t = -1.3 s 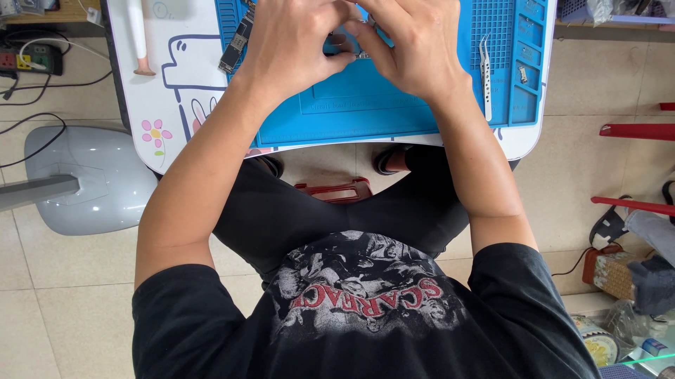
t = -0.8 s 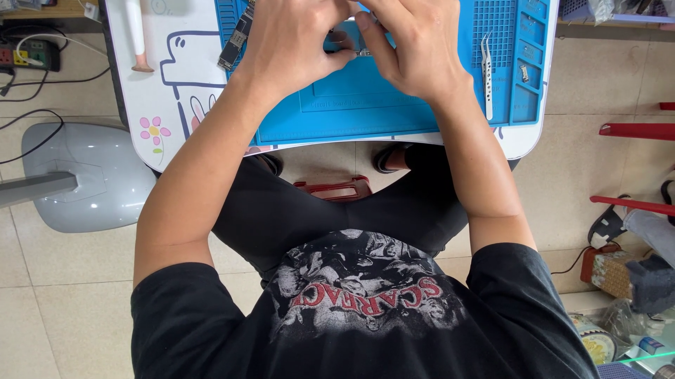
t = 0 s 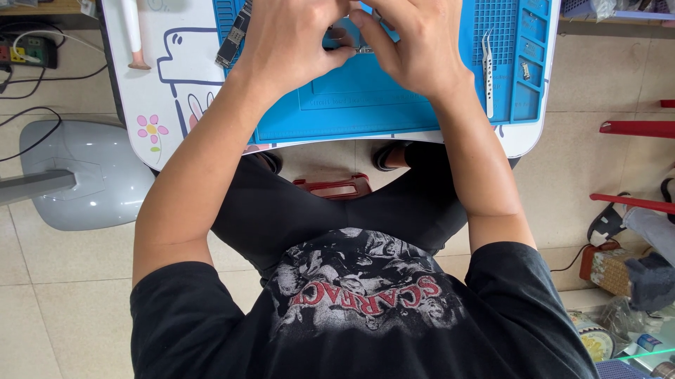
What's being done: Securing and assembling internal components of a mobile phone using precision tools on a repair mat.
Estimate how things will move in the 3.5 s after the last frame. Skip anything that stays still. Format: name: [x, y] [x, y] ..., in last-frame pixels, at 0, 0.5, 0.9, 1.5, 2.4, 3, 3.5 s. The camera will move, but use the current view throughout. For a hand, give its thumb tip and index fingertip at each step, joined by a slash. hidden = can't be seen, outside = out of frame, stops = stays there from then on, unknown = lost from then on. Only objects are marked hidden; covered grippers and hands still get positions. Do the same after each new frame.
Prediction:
opened phone housing: [361, 32] [365, 30] [378, 28] [374, 24] [376, 19] [377, 26] [379, 28]
left hand: [356, 39]/[343, 29] [348, 38]/[347, 25] [339, 43]/[337, 25] [344, 38]/[337, 22] [345, 34]/[338, 11] [347, 43]/outside [346, 33]/[348, 11]

